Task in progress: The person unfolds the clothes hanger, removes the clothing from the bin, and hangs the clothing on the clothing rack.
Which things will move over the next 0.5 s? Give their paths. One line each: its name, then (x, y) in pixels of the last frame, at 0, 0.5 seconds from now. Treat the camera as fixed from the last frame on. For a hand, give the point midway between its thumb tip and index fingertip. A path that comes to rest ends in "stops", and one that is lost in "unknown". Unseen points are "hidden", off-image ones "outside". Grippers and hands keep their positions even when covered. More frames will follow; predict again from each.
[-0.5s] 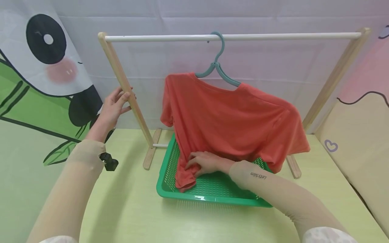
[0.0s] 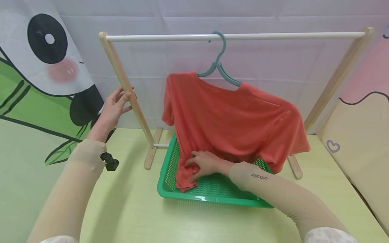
right hand: (182, 174) (186, 167)

